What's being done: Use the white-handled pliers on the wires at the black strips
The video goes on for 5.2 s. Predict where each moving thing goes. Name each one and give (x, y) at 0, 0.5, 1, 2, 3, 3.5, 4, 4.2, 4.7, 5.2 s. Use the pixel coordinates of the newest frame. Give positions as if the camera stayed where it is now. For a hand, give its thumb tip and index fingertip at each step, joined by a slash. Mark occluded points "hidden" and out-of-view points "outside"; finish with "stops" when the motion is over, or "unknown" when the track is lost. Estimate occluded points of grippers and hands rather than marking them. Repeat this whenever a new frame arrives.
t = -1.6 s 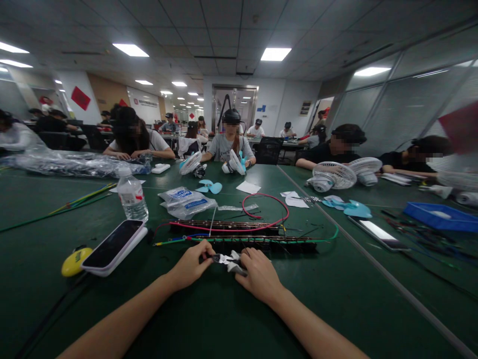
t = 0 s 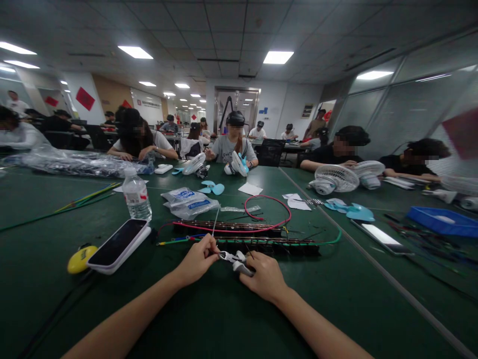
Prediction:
white-handled pliers: (236, 260) (228, 272) (238, 255) (234, 257) stops
right hand: (244, 270)/(248, 272) (237, 282)/(239, 281) (247, 267)/(248, 266) (243, 268)/(245, 267) (241, 269)/(244, 268) (242, 268)/(242, 262) (241, 268)/(242, 264) (241, 269)/(243, 266) (239, 269)/(243, 268) (242, 269)/(242, 262)

